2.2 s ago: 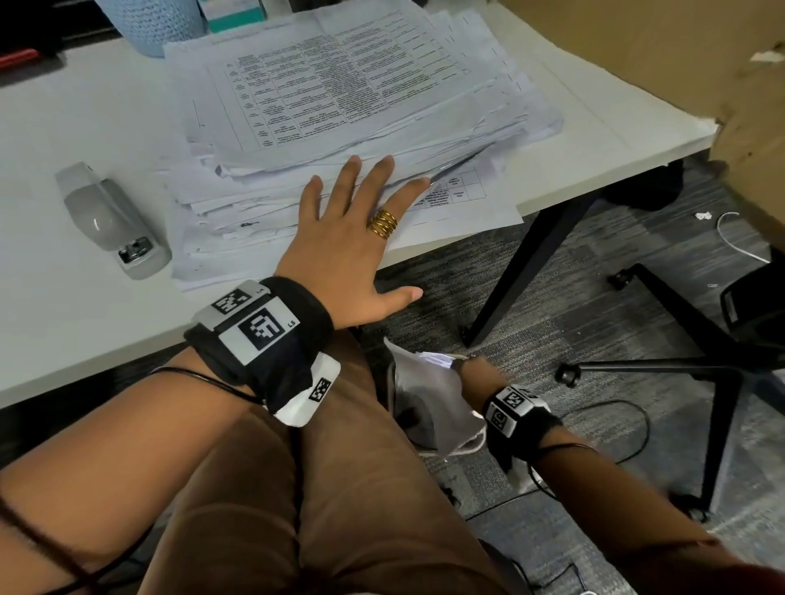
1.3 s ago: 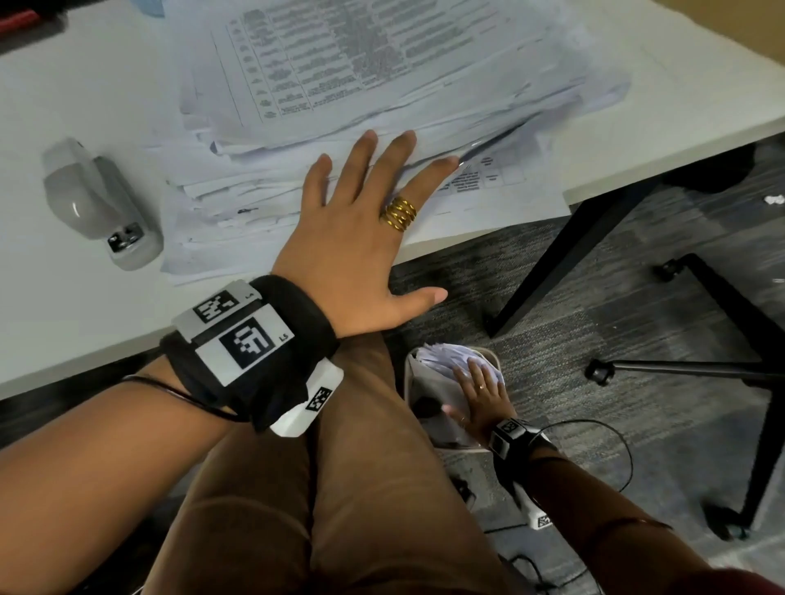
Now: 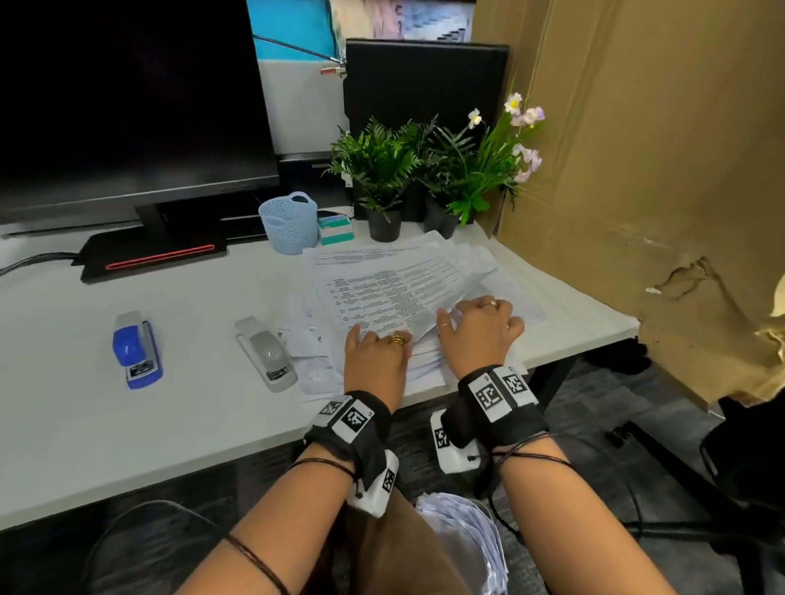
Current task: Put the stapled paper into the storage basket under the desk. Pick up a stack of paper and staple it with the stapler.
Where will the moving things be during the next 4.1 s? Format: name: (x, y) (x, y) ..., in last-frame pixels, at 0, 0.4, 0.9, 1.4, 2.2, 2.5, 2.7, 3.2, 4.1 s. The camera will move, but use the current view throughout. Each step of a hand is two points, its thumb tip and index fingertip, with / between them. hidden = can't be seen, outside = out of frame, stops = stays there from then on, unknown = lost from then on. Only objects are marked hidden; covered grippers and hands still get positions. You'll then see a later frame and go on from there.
grey stapler: (266, 355) (266, 355) hidden hidden (267, 299) (293, 328) (308, 336) (319, 340) (324, 342)
printed paper set: (390, 292) (400, 281) (318, 343) (222, 434) (195, 488) (195, 483) (209, 486) (220, 472) (239, 491)
left hand: (409, 339)/(408, 330) (406, 342)/(401, 330) (257, 241)/(137, 146) (145, 330)/(119, 331) (161, 360)/(156, 369) (181, 365)/(174, 387) (198, 365)/(190, 386) (216, 364)/(208, 384) (242, 383)/(243, 397)
right hand: (444, 305)/(458, 311) (463, 295)/(469, 278) (409, 280)/(391, 277) (272, 302)/(268, 313) (257, 279)/(261, 272) (296, 307)/(291, 299) (308, 312)/(300, 308) (315, 310)/(306, 308) (337, 294)/(318, 304)

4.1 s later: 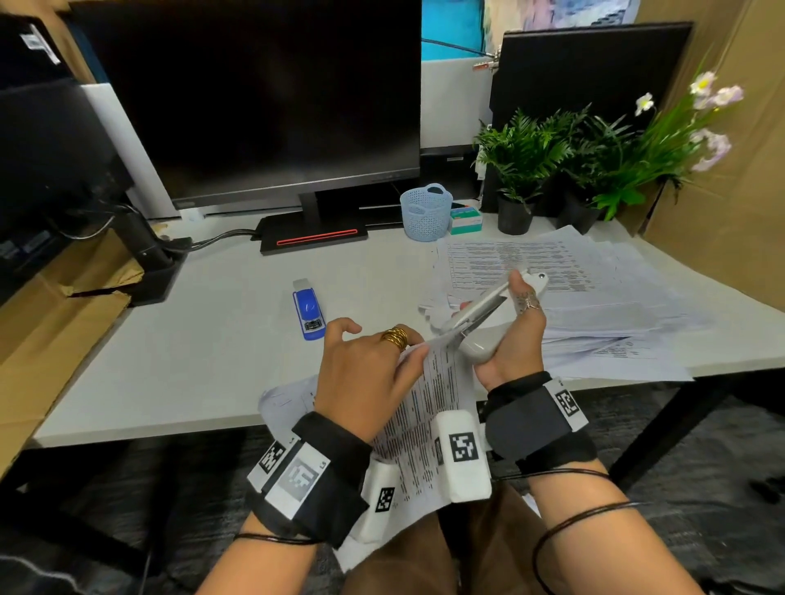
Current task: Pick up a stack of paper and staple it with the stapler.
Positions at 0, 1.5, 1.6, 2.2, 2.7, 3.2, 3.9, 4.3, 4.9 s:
grey stapler: (491, 315) (391, 310) stops
printed paper set: (405, 436) (378, 419) (401, 399) (561, 402) (642, 465) (600, 524) (567, 541) (567, 549) (578, 536)
left hand: (430, 339)/(421, 353) (350, 317)/(356, 312) (383, 319)/(389, 307) (515, 366)/(523, 334) (603, 419)/(617, 423) (619, 415)/(633, 335) (613, 426)/(635, 334) (609, 425)/(634, 333) (617, 356)/(586, 317)
right hand: (507, 272)/(489, 280) (384, 327)/(378, 297) (421, 315)/(413, 301) (603, 353)/(579, 371) (692, 475)/(649, 457) (670, 514)/(640, 507) (604, 539)/(597, 529) (571, 542)/(580, 514) (661, 369)/(649, 371)

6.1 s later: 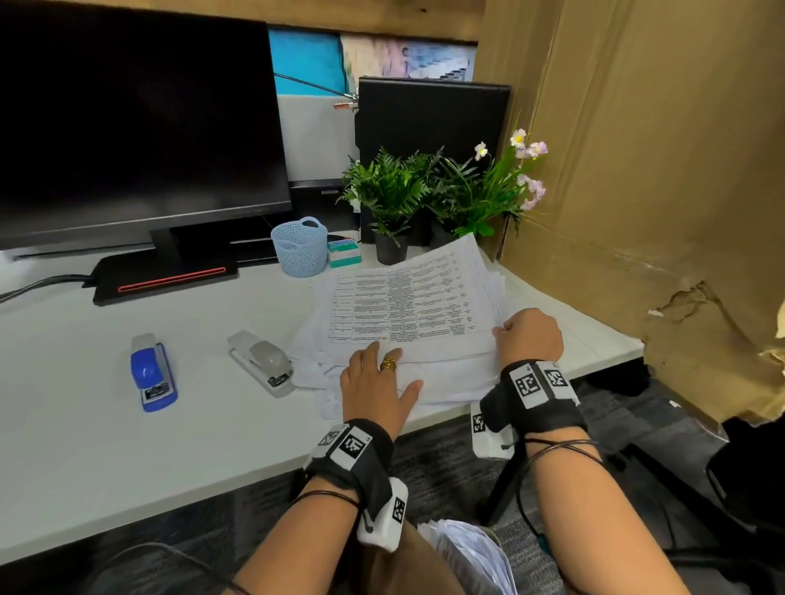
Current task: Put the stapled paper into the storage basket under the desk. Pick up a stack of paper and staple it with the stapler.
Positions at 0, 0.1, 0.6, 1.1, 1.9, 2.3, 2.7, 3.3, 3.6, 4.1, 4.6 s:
grey stapler: (261, 363) (261, 363) (261, 363) (252, 354) (238, 340) (272, 331) (319, 353) (331, 363) (329, 364) (334, 367) (247, 364)
printed paper set: (405, 304) (407, 302) (397, 225) (213, 443) (154, 511) (196, 504) (225, 499) (224, 521) (218, 529) (215, 533) (181, 566)
left hand: (418, 373)/(397, 341) (418, 373)/(395, 339) (411, 331)/(387, 277) (216, 328)/(218, 316) (137, 378)/(104, 429) (174, 386)/(184, 393) (200, 390)/(201, 411) (256, 409)/(252, 427) (255, 408)/(248, 427) (255, 416)/(249, 430) (132, 408)/(141, 399)
right hand: (502, 326)/(507, 329) (505, 326)/(512, 329) (515, 264)/(512, 252) (266, 322)/(252, 327) (247, 369)/(265, 353) (258, 318)/(256, 323) (295, 341)/(303, 333) (319, 320)/(314, 324) (325, 325)/(310, 343) (334, 327)/(319, 338) (215, 356)/(237, 355)

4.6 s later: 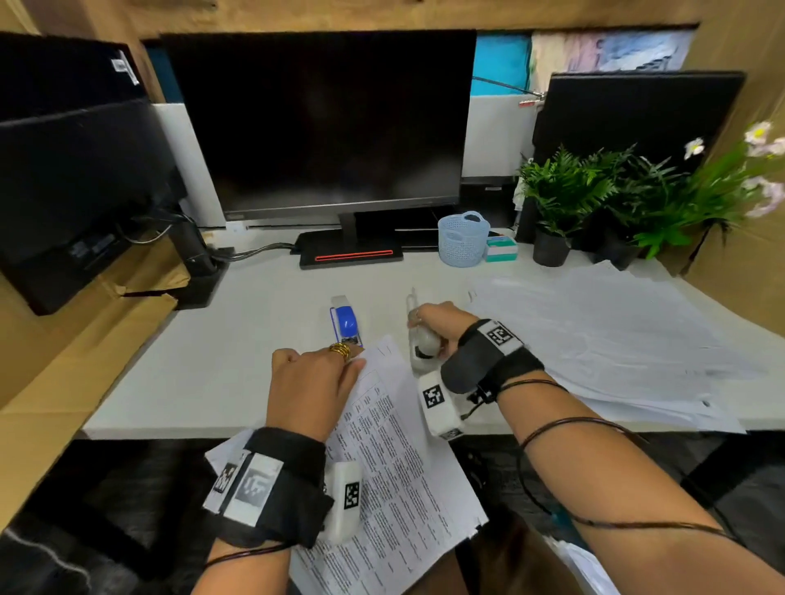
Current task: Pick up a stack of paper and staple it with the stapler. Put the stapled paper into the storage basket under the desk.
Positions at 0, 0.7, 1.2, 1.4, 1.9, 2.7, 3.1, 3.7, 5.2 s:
grey stapler: (423, 334) (407, 336) stops
printed paper set: (380, 478) (402, 442) (515, 454) (555, 455) (687, 493) (598, 583) outside (658, 593) hidden
blank white paper set: (601, 331) (601, 331) (601, 331) (601, 331) (601, 331) (601, 331) (601, 331) (601, 331) (480, 394)
left hand: (362, 346)/(360, 342) (381, 350)/(387, 339) (470, 377)/(487, 375) (514, 389)/(519, 352) (686, 429)/(662, 405) (618, 444)/(656, 372) (616, 443)/(650, 373) (637, 413)/(631, 401) (491, 293)/(461, 234)
right hand: (405, 321)/(415, 325) (406, 352)/(408, 332) (538, 381)/(527, 385) (598, 385)/(583, 387) (739, 488)/(690, 460) (645, 567)/(628, 563) (611, 553)/(617, 544) (716, 372)/(712, 389) (558, 333)/(545, 324)

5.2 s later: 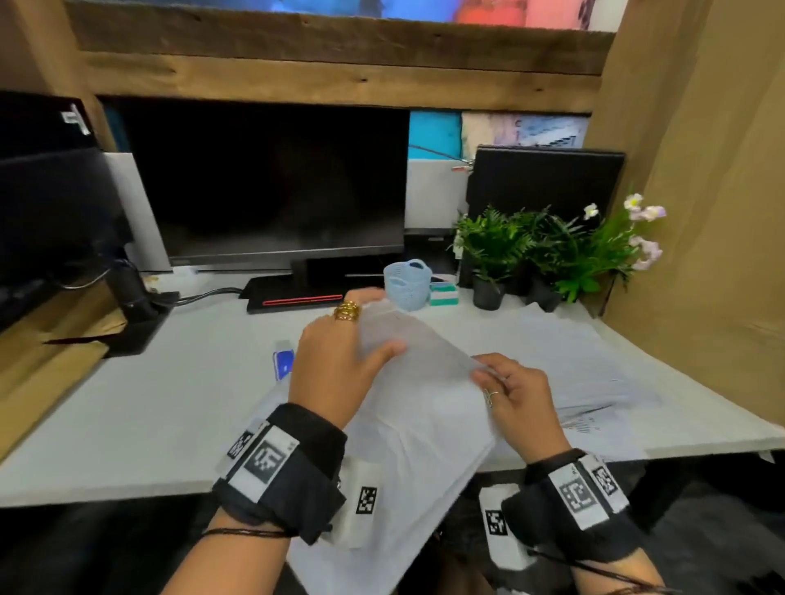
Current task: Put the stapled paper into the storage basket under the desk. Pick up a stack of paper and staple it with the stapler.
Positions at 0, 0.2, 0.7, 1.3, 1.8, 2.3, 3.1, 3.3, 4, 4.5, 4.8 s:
grey stapler: (348, 383) (348, 383) (348, 383) (357, 356) (382, 345) (409, 357) (418, 364) (416, 362) (403, 361) (397, 360) (360, 376)
blank white paper set: (399, 436) (372, 477) (337, 498) (300, 513) (332, 475) (347, 473) (342, 483) (342, 484) (334, 504) (308, 497) (290, 503)
left hand: (406, 339)/(379, 285) (353, 386)/(348, 334) (300, 386)/(302, 387) (300, 400)/(285, 403) (333, 378)/(318, 387) (368, 389)/(342, 421) (379, 393)/(349, 407) (379, 394)/(349, 415) (366, 399)/(343, 410) (321, 390)/(296, 410) (311, 406)/(310, 392)
right hand: (472, 374)/(459, 366) (412, 389)/(398, 390) (352, 347)/(375, 358) (342, 343)/(364, 333) (378, 327)/(386, 312) (415, 325)/(419, 312) (423, 313)/(403, 326) (422, 315)/(404, 328) (408, 307)/(396, 320) (381, 326)/(408, 335) (348, 370)/(370, 371)

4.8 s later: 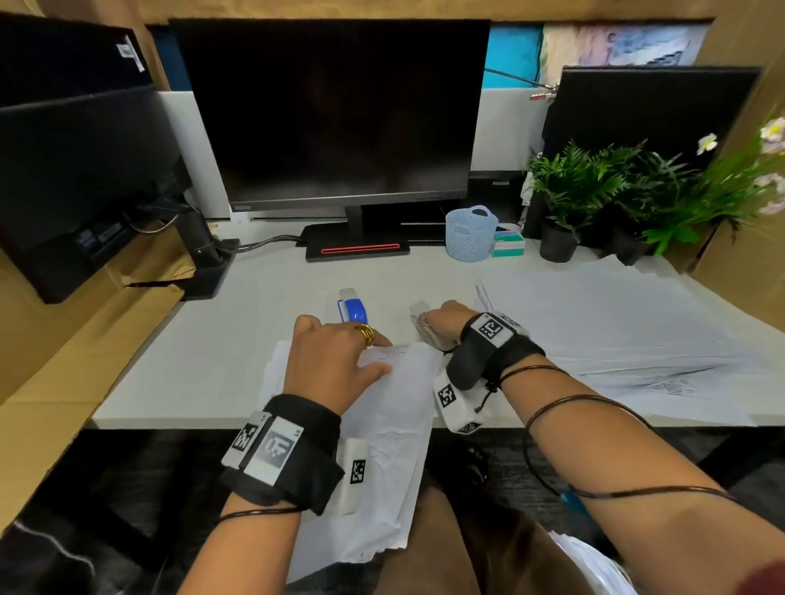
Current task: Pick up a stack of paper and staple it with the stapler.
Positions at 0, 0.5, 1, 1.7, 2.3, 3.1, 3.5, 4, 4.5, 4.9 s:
blank white paper set: (374, 442) (383, 413) (524, 404) (644, 450) (681, 588) (606, 588) (572, 590) (608, 573) stops
blank white paper set: (607, 314) (607, 314) (607, 314) (607, 314) (607, 314) (607, 314) (607, 314) (607, 314) (607, 314) (582, 329)
left hand: (395, 352)/(392, 338) (384, 338)/(381, 335) (489, 340)/(491, 339) (635, 404)/(639, 391) (669, 428)/(649, 367) (642, 436)/(649, 364) (638, 438)/(645, 363) (651, 437)/(655, 364) (598, 381)/(590, 341) (561, 371)/(576, 357)
right hand: (419, 318)/(439, 320) (410, 350)/(406, 330) (549, 344)/(528, 348) (646, 412)/(627, 393) (723, 531)/(743, 549) (654, 589)/(642, 582) (601, 582)/(598, 588) (616, 498)/(624, 518) (677, 369)/(664, 372) (639, 356)/(640, 370)

